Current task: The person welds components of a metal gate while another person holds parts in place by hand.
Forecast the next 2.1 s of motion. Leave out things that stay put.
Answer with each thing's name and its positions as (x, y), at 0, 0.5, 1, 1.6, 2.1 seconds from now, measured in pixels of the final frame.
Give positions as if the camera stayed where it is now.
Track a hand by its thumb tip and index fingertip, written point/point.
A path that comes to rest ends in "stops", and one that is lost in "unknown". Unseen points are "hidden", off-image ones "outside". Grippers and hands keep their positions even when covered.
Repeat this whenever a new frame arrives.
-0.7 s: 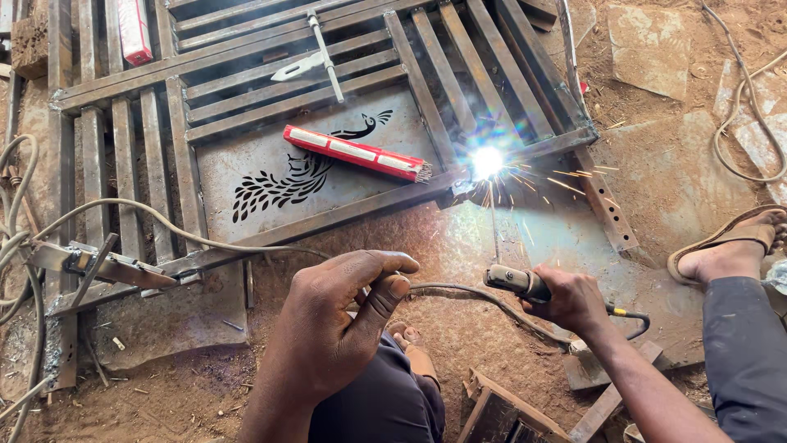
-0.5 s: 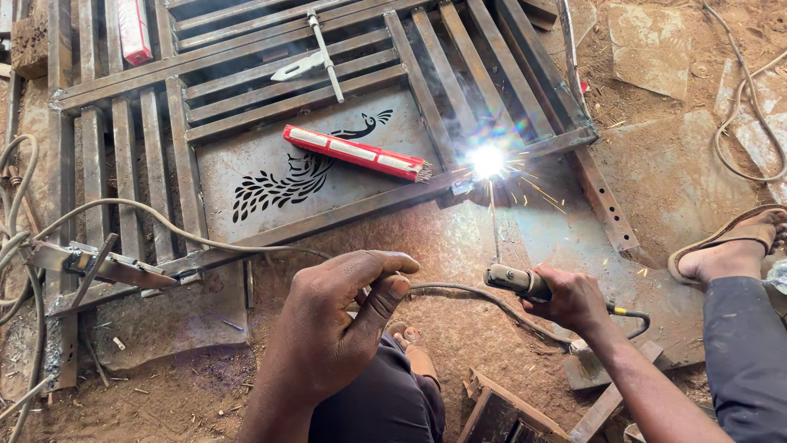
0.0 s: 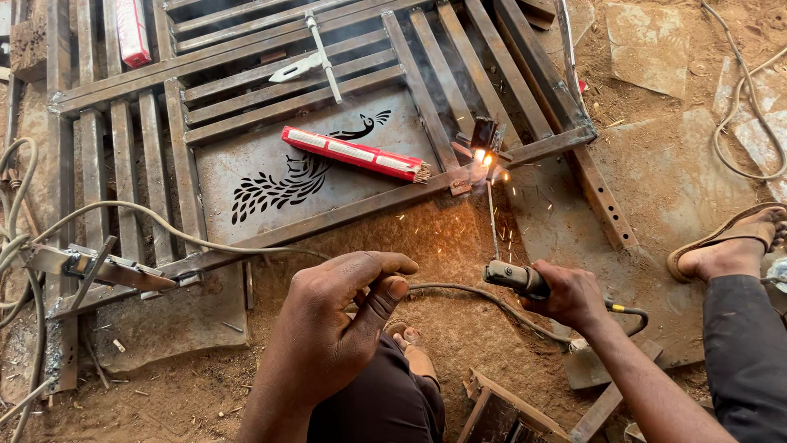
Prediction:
left hand: (405, 283)/(408, 265) (404, 284)/(407, 265) (406, 286)/(409, 268) (407, 289)/(409, 269) (352, 281)/(359, 250)
right hand: (521, 298)/(533, 276) (520, 301)/(530, 271) (516, 299)/(525, 281) (519, 301)/(529, 279) (531, 324)/(529, 287)

